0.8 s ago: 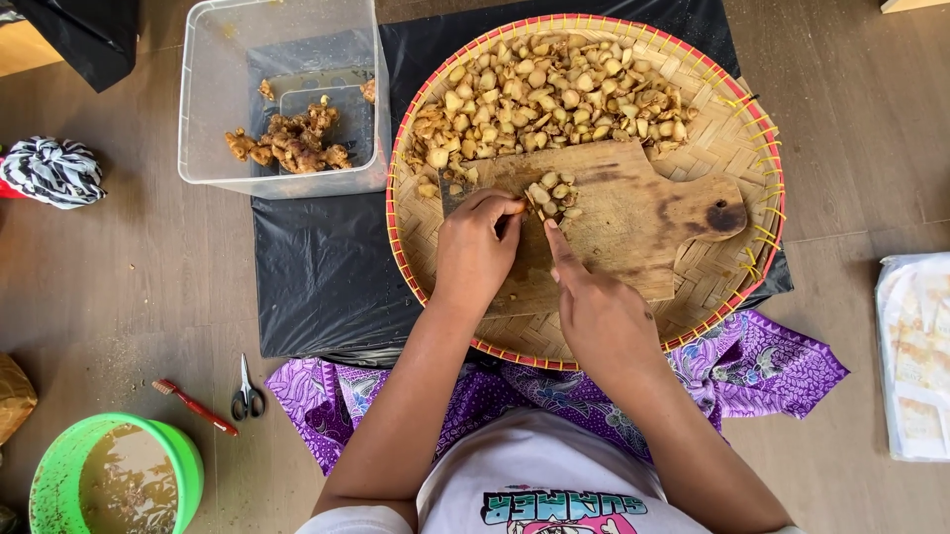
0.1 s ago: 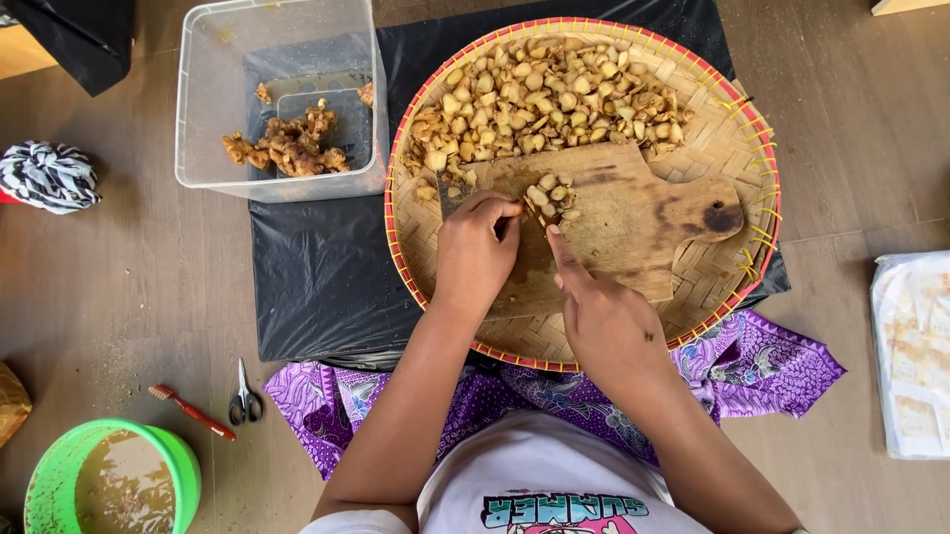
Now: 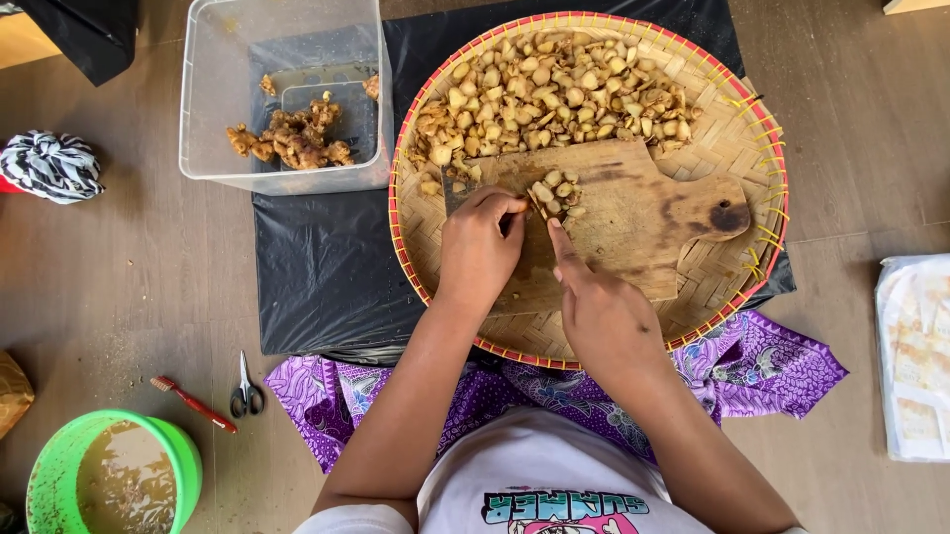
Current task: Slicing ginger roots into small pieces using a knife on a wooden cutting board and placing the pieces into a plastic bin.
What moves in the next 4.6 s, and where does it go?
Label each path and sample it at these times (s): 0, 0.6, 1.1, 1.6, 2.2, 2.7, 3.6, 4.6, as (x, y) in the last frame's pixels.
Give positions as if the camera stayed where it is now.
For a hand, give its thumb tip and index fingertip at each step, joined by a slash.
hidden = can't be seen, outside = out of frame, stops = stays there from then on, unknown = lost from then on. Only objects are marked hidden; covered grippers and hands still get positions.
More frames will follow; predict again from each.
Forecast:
small kitchen knife: (549, 220) (562, 237) (568, 232) (542, 211) (560, 231) (544, 215) (549, 225) (550, 230)
right hand: (566, 275)/(551, 228) (588, 288)/(570, 257) (590, 281)/(570, 236) (560, 257)/(545, 218) (580, 275)/(564, 231) (556, 262)/(543, 220) (565, 276)/(551, 235) (567, 284)/(552, 244)

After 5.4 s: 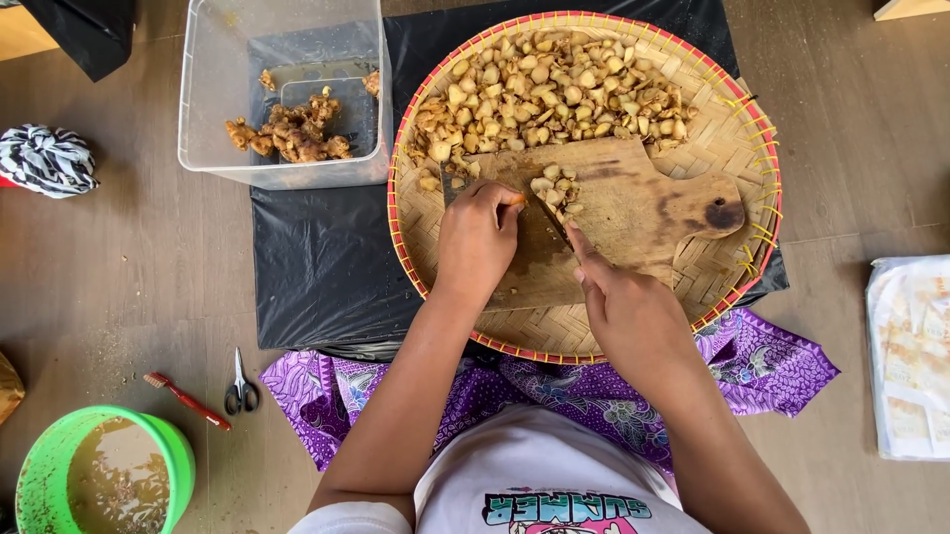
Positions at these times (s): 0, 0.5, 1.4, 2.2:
small kitchen knife: (564, 230) (544, 213) (556, 227) (544, 217)
right hand: (584, 271)/(567, 233) (557, 259)/(543, 223) (575, 269)/(558, 231) (561, 261)/(542, 237)

